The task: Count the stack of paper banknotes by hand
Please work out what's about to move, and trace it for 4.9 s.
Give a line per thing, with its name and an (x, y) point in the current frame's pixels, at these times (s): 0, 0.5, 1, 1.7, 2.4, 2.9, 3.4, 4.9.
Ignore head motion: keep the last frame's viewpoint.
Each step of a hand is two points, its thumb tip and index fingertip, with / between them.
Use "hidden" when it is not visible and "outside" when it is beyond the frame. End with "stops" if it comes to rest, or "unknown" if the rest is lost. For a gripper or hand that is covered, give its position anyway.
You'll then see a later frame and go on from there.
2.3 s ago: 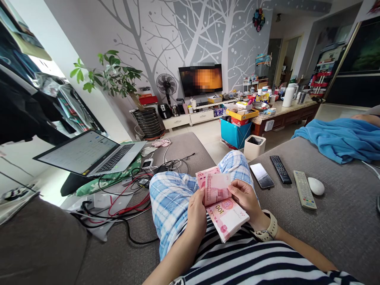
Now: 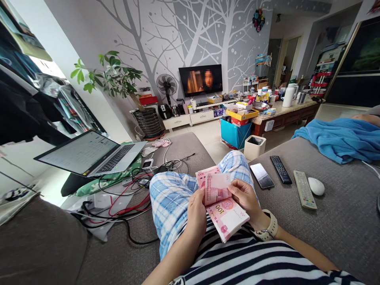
left hand: (207, 187)/(211, 193) (210, 188)/(213, 190) (214, 190)/(215, 190) (207, 188)/(213, 187) stops

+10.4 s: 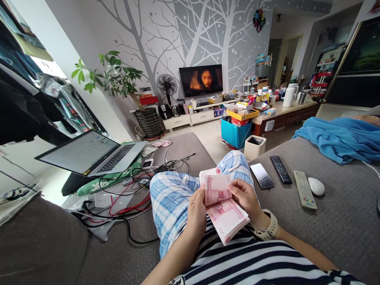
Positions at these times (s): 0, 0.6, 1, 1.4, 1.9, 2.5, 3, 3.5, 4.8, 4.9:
left hand: (207, 186)/(212, 193) (209, 187)/(213, 195) (210, 187)/(214, 192) (209, 186)/(213, 190) (214, 189)/(216, 192) (209, 187)/(213, 191) (209, 187)/(213, 190) (209, 187)/(214, 190) (206, 191)/(213, 187) (205, 190)/(212, 188)

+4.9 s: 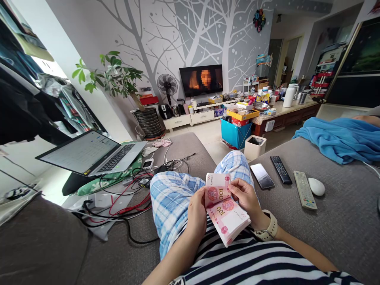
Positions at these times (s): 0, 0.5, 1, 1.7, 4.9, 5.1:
stack of paper banknotes: (224, 208) (225, 217) (218, 197) (215, 187) (221, 189) (221, 190)
left hand: (205, 190)/(212, 189) (206, 188)/(214, 187) (210, 185)/(220, 186) (218, 191)/(219, 187) (220, 191)/(222, 188) (218, 190)/(223, 187)
right hand: (229, 186)/(230, 191) (231, 191)/(227, 198) (223, 203)/(214, 189) (220, 177)/(219, 162) unknown

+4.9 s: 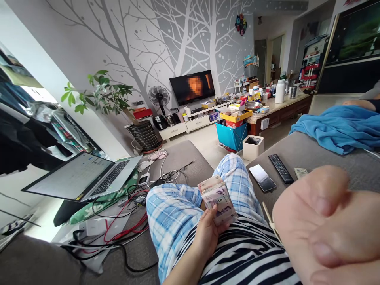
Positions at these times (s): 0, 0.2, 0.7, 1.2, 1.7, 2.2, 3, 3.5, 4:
stack of paper banknotes: (217, 201) (218, 202) (212, 198) (220, 200) (226, 203) (212, 195) (207, 196) (206, 195) (209, 195)
left hand: (216, 204)/(218, 200) (214, 203)/(219, 198) (206, 197)/(215, 196) (212, 197)/(223, 196) (220, 198)/(229, 197) (207, 194)/(214, 190) (202, 195)/(211, 192) (202, 195)/(211, 192) (208, 197)/(211, 194)

